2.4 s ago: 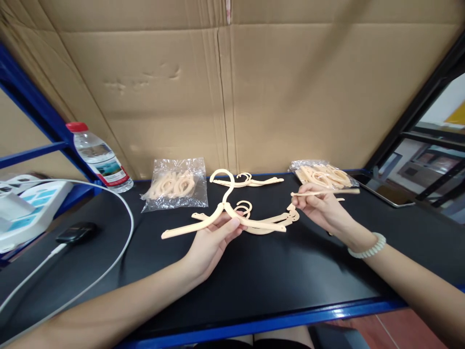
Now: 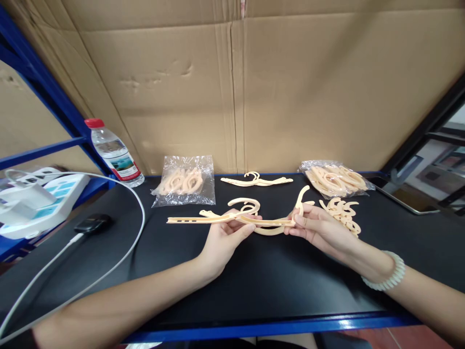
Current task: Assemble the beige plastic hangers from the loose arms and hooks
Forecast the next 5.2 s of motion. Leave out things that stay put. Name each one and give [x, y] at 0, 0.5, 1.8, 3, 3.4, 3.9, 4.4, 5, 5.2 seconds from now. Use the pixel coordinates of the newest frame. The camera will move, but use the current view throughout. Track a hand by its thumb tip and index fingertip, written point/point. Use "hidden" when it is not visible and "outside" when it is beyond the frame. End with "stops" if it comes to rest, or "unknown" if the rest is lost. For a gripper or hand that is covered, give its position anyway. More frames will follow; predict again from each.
beige plastic hanger: [234, 216] [234, 215] [232, 214] [247, 193] [244, 206] [247, 217] stops
small beige hook piece: [300, 202] [298, 201] [313, 201] [317, 185] [311, 193] [308, 204] stops
left hand: [256, 225]/[256, 219] [257, 224]/[256, 217] [258, 223]/[256, 221] [221, 195]/[218, 191] [214, 213]/[215, 207] [218, 220]/[221, 217] [221, 218]/[225, 215] [205, 185]/[208, 181] [211, 205]/[218, 192]
right hand: [292, 217]/[295, 220] [294, 212]/[296, 217] [294, 213]/[299, 217] [328, 182]/[328, 178] [322, 190]/[318, 185] [314, 201]/[314, 202] [312, 205]/[309, 205] [339, 179]/[332, 178] [341, 179]/[334, 178]

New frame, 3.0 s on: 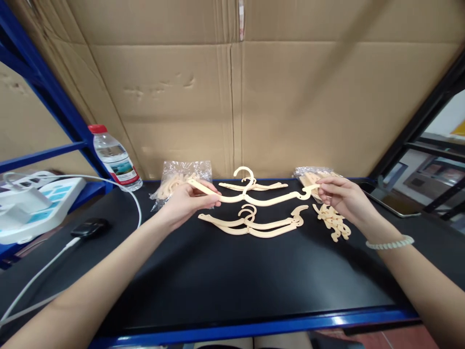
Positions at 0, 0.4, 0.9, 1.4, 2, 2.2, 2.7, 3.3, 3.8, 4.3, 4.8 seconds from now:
beige plastic hanger: [245, 197] [242, 209] [244, 220] [247, 223] [247, 222] [247, 222] [246, 218] [248, 218] stops
small beige hook piece: [310, 190] [304, 197] [302, 208] stops
left hand: [220, 199]/[217, 194] [213, 216]/[214, 211] [217, 223]/[220, 220] [219, 221]/[223, 218] [205, 189]/[208, 186] [210, 209]/[216, 196] [212, 227]/[218, 225] [222, 220]/[229, 209] [216, 198]/[219, 199] [215, 198]/[219, 200] [219, 204]/[222, 207]
right hand: [319, 187]/[319, 183] [314, 194]/[311, 190] [307, 204]/[307, 206] [306, 208]/[303, 209] [329, 184]/[324, 183] [331, 184]/[325, 183] [328, 185]/[322, 185] [329, 185]/[323, 184] [333, 184]/[326, 183] [337, 182]/[330, 181] [350, 182]/[342, 179]

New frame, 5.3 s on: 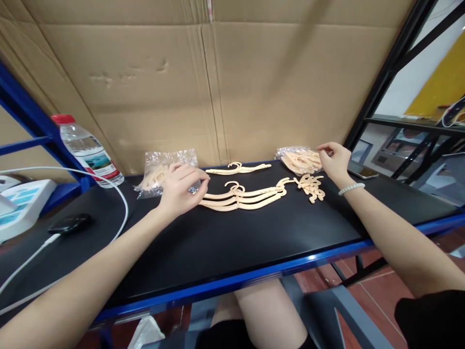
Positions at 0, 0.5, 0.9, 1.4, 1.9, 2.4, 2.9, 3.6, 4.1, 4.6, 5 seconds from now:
beige plastic hanger: [239, 169] [239, 169] [239, 169] [238, 169] [236, 171] [243, 166] [229, 186] [223, 202] stops
small beige hook piece: hidden hidden hidden hidden hidden hidden hidden hidden hidden [323, 180] [333, 177]
left hand: [207, 180]/[209, 184] [210, 186]/[213, 189] [210, 185]/[214, 186] [202, 179]/[207, 180] [238, 207]/[242, 203] [251, 207]/[251, 197] [252, 208]/[246, 184] [253, 209]/[258, 208] stops
right hand: [322, 154]/[316, 152] [303, 158]/[296, 157] [268, 165]/[267, 163] [263, 167]/[261, 165] [269, 167]/[269, 169] [286, 171]/[283, 168] [277, 196]/[275, 193] [291, 198]/[287, 194] [321, 178]/[325, 184] [309, 178]/[326, 184] [320, 168]/[331, 176]

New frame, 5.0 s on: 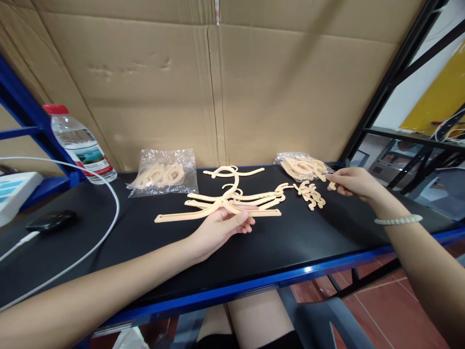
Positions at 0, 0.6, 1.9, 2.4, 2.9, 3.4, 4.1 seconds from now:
beige plastic hanger: [222, 203] [216, 206] [220, 214] [220, 206] [216, 204] [215, 202] [226, 174]
small beige hook piece: [333, 184] [293, 190] [285, 195] [290, 194] [291, 195] [286, 186] [287, 170]
left hand: [252, 214]/[256, 213] [248, 214]/[251, 213] [250, 220]/[254, 215] [252, 217]/[254, 226] [249, 212]/[253, 214] [246, 210]/[250, 211] [202, 176]/[199, 171]
right hand: [320, 175]/[331, 183] [280, 200]/[282, 201] [275, 208]/[279, 209] [274, 205]/[281, 206] [272, 205]/[279, 206] [286, 187]/[288, 188] [295, 167]/[293, 167]

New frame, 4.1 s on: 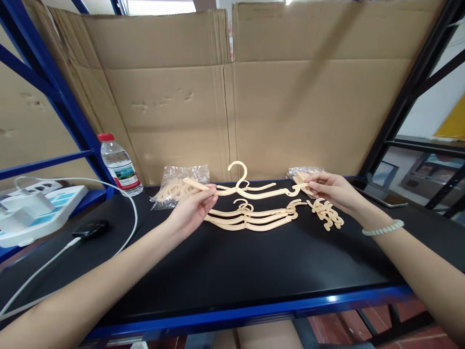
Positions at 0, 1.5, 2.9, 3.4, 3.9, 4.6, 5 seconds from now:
beige plastic hanger: [238, 190] [246, 207] stops
small beige hook piece: [300, 187] [298, 203] stops
left hand: [216, 192]/[214, 188] [217, 210]/[215, 209] [218, 207]/[218, 205] [211, 199]/[210, 203] [209, 207]/[214, 211] [223, 207]/[221, 201] [219, 205]/[218, 202]
right hand: [308, 185]/[306, 184] [297, 201]/[298, 204] [304, 195]/[298, 197] [312, 187]/[306, 190] [317, 184]/[312, 186] [295, 174]/[291, 174] [273, 180]/[271, 178]

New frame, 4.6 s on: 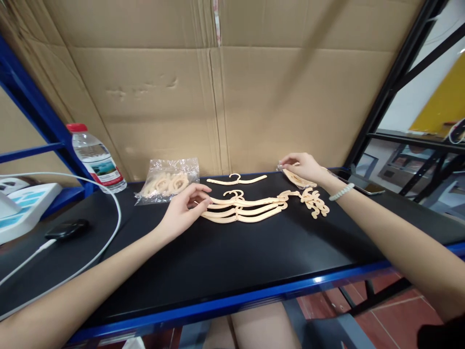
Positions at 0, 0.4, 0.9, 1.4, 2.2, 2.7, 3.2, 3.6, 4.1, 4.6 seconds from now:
beige plastic hanger: [237, 181] [237, 181] [239, 180] [257, 175] [229, 208] [231, 210] [232, 210] stops
small beige hook piece: hidden hidden hidden hidden hidden hidden hidden hidden [307, 208] [314, 195]
pile of beige hook pieces: [314, 203] [314, 203] [314, 203] [314, 203] [314, 203] [314, 203] [324, 215] [306, 216] stops
left hand: [212, 201]/[211, 194] [208, 198]/[208, 196] [207, 197]/[207, 195] [226, 217]/[227, 213] [247, 220]/[249, 213] [247, 219]/[250, 216] [246, 219]/[250, 218] [245, 219]/[248, 217] stops
right hand: [284, 166]/[281, 166] [263, 173]/[262, 171] [259, 181]/[258, 177] [285, 177]/[287, 178] [269, 224]/[277, 223] [310, 187]/[313, 188] [320, 218]/[310, 208] [306, 207]/[298, 197] [307, 209]/[321, 219] [320, 194]/[327, 201]

